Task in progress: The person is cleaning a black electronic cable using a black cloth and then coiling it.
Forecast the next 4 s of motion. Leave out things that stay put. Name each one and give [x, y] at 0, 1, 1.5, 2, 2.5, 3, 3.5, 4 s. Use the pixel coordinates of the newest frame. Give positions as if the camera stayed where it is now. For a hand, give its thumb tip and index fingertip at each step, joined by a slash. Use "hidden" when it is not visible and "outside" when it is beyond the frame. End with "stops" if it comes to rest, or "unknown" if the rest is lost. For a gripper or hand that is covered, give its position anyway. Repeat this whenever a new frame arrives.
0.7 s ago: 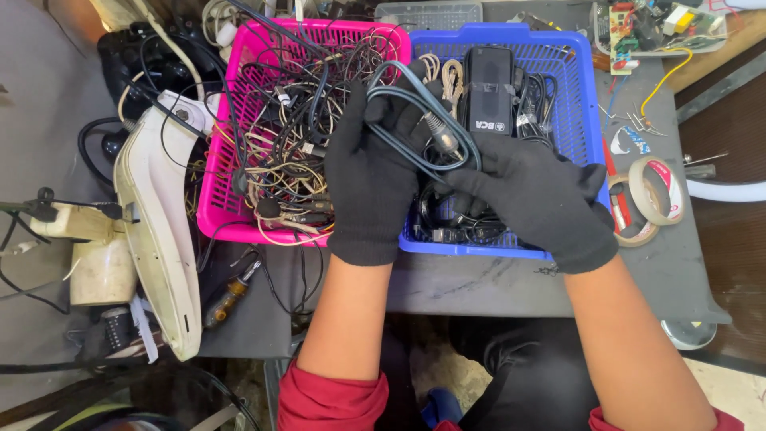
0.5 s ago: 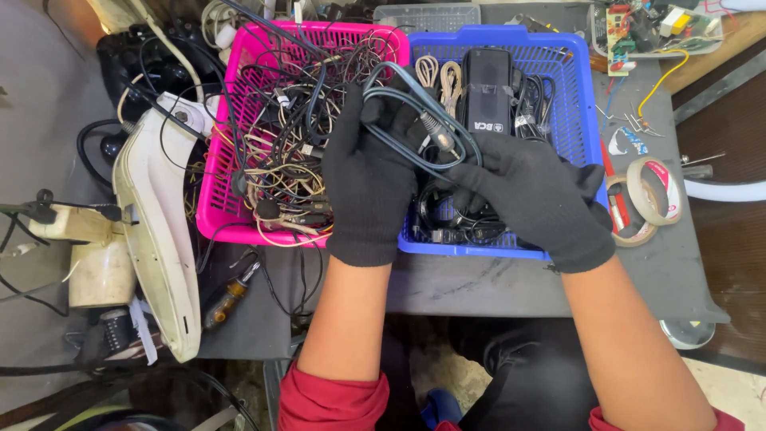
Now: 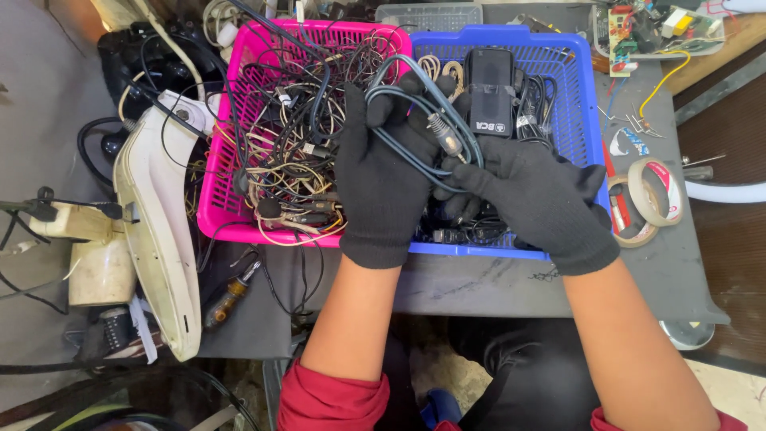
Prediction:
left hand: [349, 92]/[373, 128] [352, 92]/[370, 134] [354, 92]/[369, 133] [374, 95]/[379, 134] [385, 95]/[401, 141] [382, 99]/[395, 117] [413, 89]/[422, 104] [407, 82]/[431, 87]
right hand: [448, 166]/[443, 181] [451, 170]/[447, 167] [451, 166]/[447, 168] [467, 150]/[457, 165] [466, 144]/[457, 159] [464, 149]/[460, 141] [466, 148]/[462, 134] [465, 146]/[462, 131]

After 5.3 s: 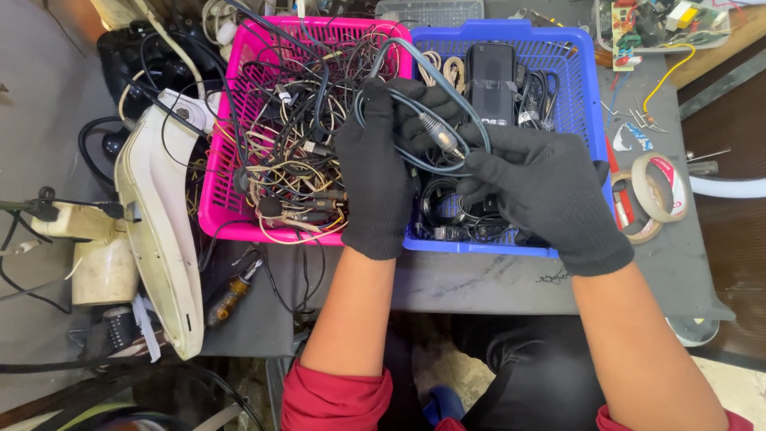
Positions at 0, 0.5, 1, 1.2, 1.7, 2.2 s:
left hand: [374, 82]/[417, 98] [376, 88]/[417, 101] [361, 91]/[395, 109] [367, 90]/[405, 100] [387, 92]/[419, 106] [388, 93]/[422, 95]
right hand: [468, 159]/[458, 137] [465, 156]/[465, 113] [461, 158]/[454, 124] [466, 155]/[460, 120] [468, 156]/[459, 132] [469, 155]/[464, 130]

